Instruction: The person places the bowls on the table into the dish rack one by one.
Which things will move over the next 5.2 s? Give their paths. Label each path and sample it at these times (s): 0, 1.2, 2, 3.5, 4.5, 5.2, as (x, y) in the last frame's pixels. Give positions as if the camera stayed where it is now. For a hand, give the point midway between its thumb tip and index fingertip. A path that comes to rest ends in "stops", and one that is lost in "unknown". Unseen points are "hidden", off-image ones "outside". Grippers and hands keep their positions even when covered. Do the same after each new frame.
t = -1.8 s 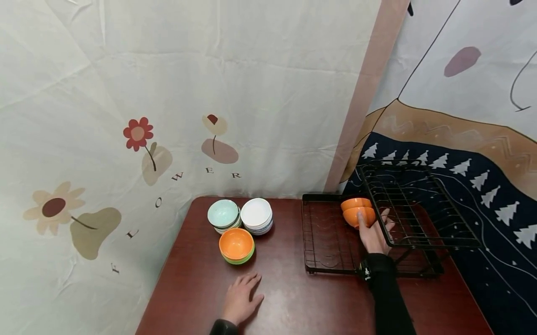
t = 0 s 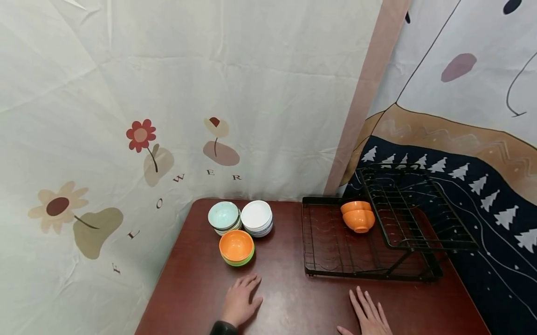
orange bowl: (237, 246) (237, 246) (231, 238) (288, 263) (295, 268) (291, 268)
left hand: (263, 291) (221, 253) (215, 246) (274, 259) (282, 262) (279, 262)

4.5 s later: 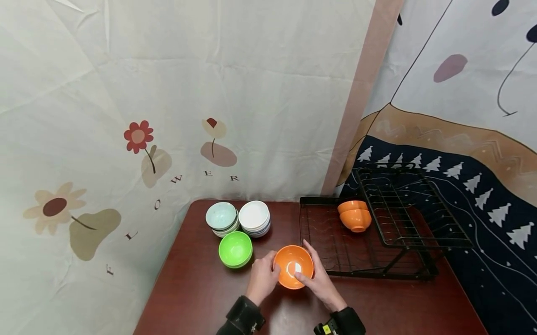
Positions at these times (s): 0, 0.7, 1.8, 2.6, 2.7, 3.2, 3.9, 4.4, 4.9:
orange bowl: (293, 267) (289, 268) (300, 262) (329, 247) (333, 246) (356, 239) (361, 237) (359, 230) (357, 227)
left hand: (279, 262) (277, 261) (278, 262) (261, 294) stops
right hand: (301, 256) (292, 268) (303, 263) (333, 248) (337, 246) (359, 237) (359, 232) (358, 221) (356, 218)

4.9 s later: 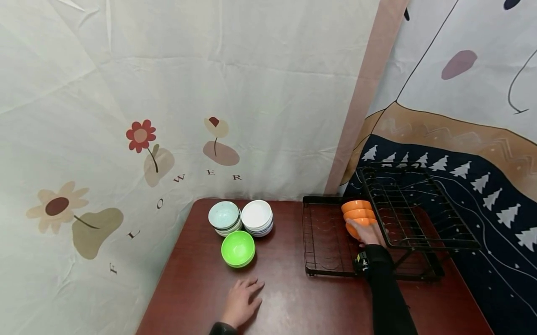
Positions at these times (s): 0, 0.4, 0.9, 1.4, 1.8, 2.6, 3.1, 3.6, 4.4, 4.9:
left hand: (264, 294) (264, 294) (264, 294) (264, 294) (264, 294) (264, 294) (264, 294) (264, 294) (225, 252) (220, 249)
right hand: (360, 218) (359, 217) (365, 216) (363, 216) (363, 218) (335, 265) (350, 303) (352, 313) stops

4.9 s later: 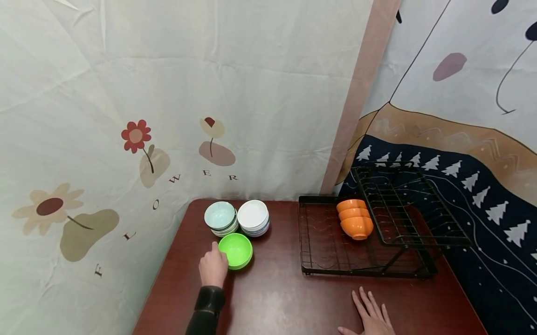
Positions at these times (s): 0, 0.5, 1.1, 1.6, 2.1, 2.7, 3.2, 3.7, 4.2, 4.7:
green bowl: (235, 251) (236, 244) (270, 254) (280, 258) (284, 260) (291, 263) (290, 264) (293, 262) (322, 248) (346, 245)
left hand: (216, 249) (218, 247) (254, 253) (265, 257) (268, 259) (275, 262) (274, 262) (279, 258) (270, 283) (262, 295)

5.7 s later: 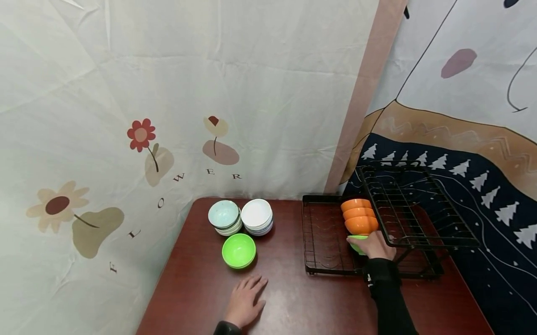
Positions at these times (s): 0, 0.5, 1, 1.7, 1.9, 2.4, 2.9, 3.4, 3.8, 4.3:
right hand: (362, 243) (361, 237) (358, 221) (357, 215) (359, 216) (362, 220) unknown

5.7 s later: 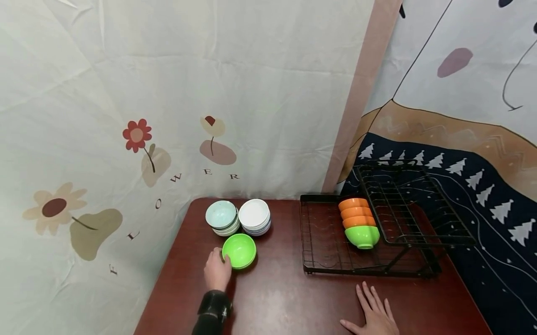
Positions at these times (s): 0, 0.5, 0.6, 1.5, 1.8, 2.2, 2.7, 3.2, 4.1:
green bowl: (239, 251) (240, 255) (240, 254) (283, 261) (285, 261) (289, 264) (294, 267) (298, 264) (354, 254)
left hand: (224, 255) (222, 255) (222, 254) (267, 260) (270, 260) (273, 261) (279, 266) (281, 262) (259, 284)

